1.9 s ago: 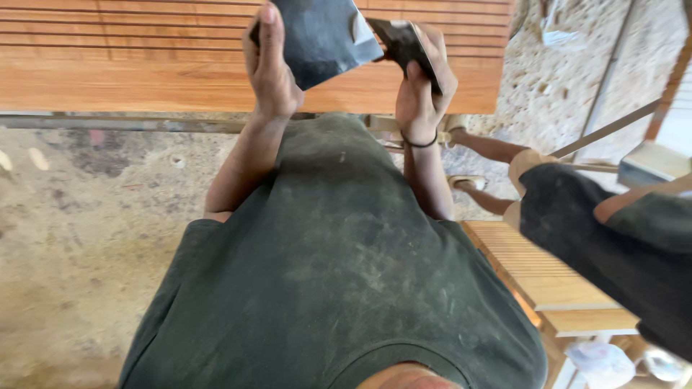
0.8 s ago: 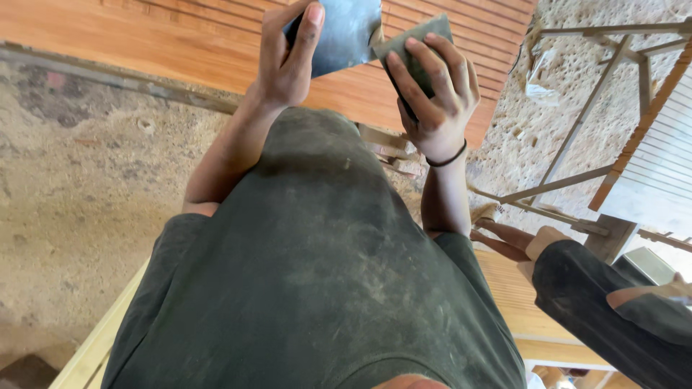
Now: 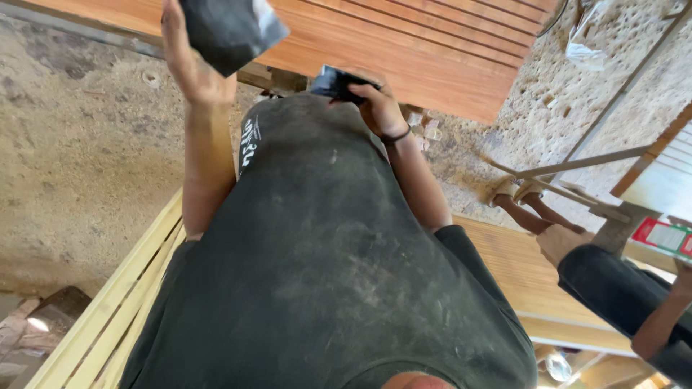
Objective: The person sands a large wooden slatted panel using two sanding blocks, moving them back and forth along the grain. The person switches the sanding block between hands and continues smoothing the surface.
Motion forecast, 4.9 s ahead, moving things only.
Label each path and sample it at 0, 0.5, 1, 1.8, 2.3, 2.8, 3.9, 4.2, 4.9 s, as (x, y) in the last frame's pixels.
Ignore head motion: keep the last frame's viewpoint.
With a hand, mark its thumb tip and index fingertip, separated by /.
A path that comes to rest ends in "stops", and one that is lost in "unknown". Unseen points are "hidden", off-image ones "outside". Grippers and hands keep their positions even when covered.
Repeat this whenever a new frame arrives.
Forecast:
wide dark metal scraper with putty: (229, 26) (185, 33) (201, 14) (198, 15) outside outside outside outside (259, 7)
small dark greenish scraper: (341, 85) (344, 78) (321, 89) (310, 47) (311, 41) (335, 40) (374, 53) (398, 63) (395, 39)
left hand: (176, 16)/outside (154, 29)/(168, 7) outside (174, 12)/outside outside outside outside outside outside
right hand: (357, 89)/(338, 73) (364, 75)/(343, 63) (338, 94)/(322, 79) (332, 48)/(319, 35) (323, 32)/(309, 29) (348, 38)/(333, 28) (369, 84)/(368, 72) (397, 64)/(398, 52) (388, 50)/(391, 29)

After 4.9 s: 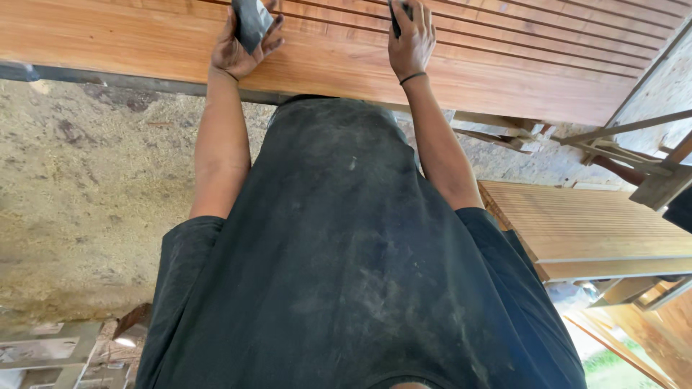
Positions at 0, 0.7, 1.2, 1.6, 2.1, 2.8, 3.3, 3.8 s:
wide dark metal scraper with putty: (251, 21) (259, 22) (255, 24) (256, 23) (253, 16) (288, 46) (296, 26) (370, 32)
small dark greenish scraper: (399, 14) (409, 22) (406, 20) (407, 18) (417, 19) (406, 27) (432, 49) (463, 76)
left hand: (228, 15)/outside (235, 18)/(267, 5) (234, 14)/(268, 6) (236, 9)/outside (232, 4)/outside (270, 27)/(305, 22) (279, 15)/(310, 15) (365, 2)/(378, 8)
right hand: (392, 28)/(392, 5) (396, 32)/(395, 7) (404, 36)/(393, 17) (408, 21)/(398, 11) (414, 14)/(405, 3) (405, 15)/(407, 10) (432, 43)/(433, 23) (469, 90)/(480, 61)

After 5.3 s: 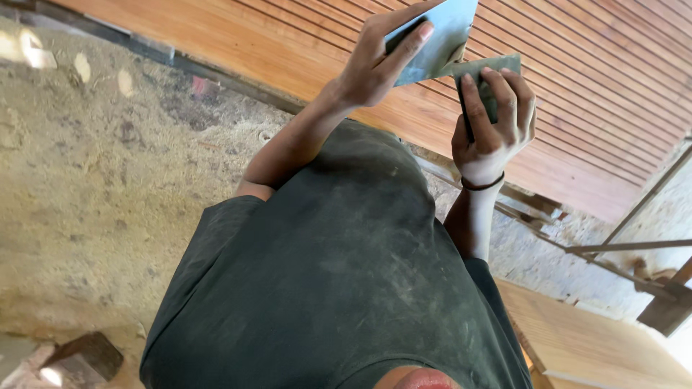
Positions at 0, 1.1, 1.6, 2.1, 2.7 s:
wide dark metal scraper with putty: (432, 39) (54, 213) outside outside outside
small dark greenish scraper: (486, 91) (248, 108) (180, 130) (124, 115) (115, 82)
left hand: (420, 35)/(442, 3) (30, 241)/(36, 222) outside outside outside
right hand: (469, 103)/(463, 78) (249, 98)/(239, 98) (175, 120)/(168, 121) (120, 99)/(111, 103) (114, 67)/(100, 77)

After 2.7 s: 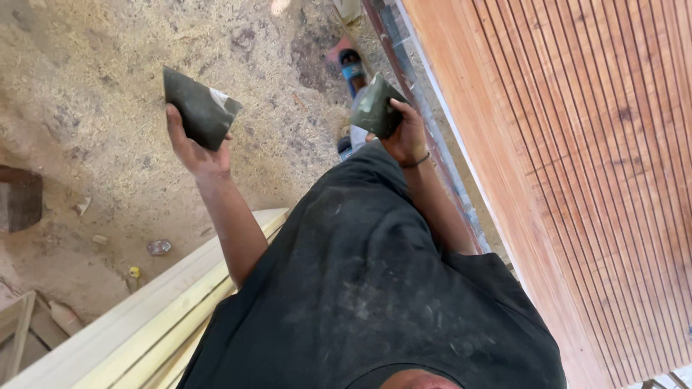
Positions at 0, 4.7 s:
small dark greenish scraper: (378, 107) (449, 150)
right hand: (392, 102)/(373, 92) (447, 148)/(453, 146)

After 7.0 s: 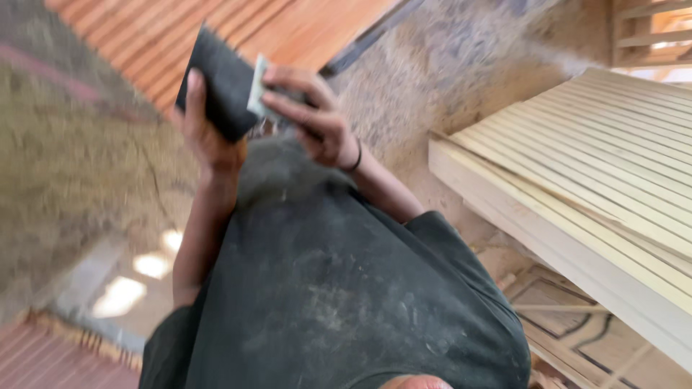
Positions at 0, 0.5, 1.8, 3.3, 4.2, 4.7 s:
wide dark metal scraper with putty: (224, 84) (222, 74) (214, 48) (243, 35) outside outside
small dark greenish scraper: (276, 93) (309, 63) (277, 101) (321, 21) (278, 10) outside
left hand: (193, 82)/(196, 62) (174, 64)/(197, 44) (184, 24)/(196, 20) (211, 37)/(204, 19) outside outside
right hand: (299, 117)/(271, 99) (319, 80)/(290, 64) (286, 110)/(262, 107) (321, 39)/(300, 25) (283, 4)/outside (340, 2)/outside

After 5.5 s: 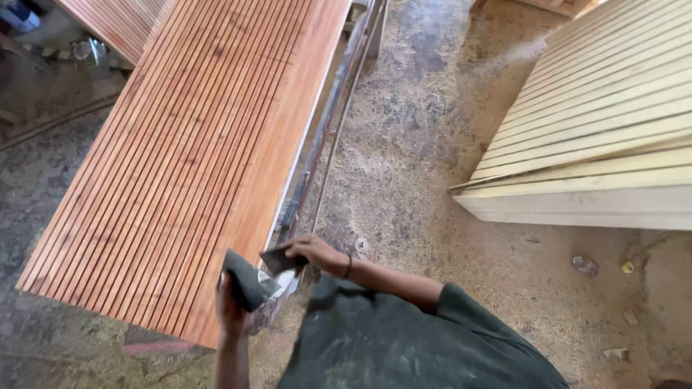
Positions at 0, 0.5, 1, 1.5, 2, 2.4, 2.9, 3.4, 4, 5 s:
wide dark metal scraper with putty: (247, 281) (264, 301) (280, 262) (304, 258) (304, 235) (304, 242) (287, 243) (280, 250) (289, 275) (258, 197)
small dark greenish scraper: (283, 258) (326, 270) (407, 242) (396, 258) (360, 207) (351, 215) (316, 194) (307, 200) (314, 209) (337, 112)
left hand: (218, 275)/(233, 268) (242, 306)/(244, 289) (261, 271)/(264, 251) (283, 254)/(287, 239) (288, 243)/(294, 232) (287, 256)/(283, 245) (284, 269)/(296, 265) (277, 265)/(269, 260) (291, 277)/(270, 288) (238, 212)/(230, 204)
right hand: (290, 254)/(279, 253) (333, 265)/(320, 263) (413, 240)/(400, 237) (401, 247)/(389, 246) (372, 216)/(360, 211) (358, 219)/(344, 218) (337, 203)/(314, 213) (322, 209)/(300, 219) (340, 216)/(319, 219) (352, 127)/(331, 123)

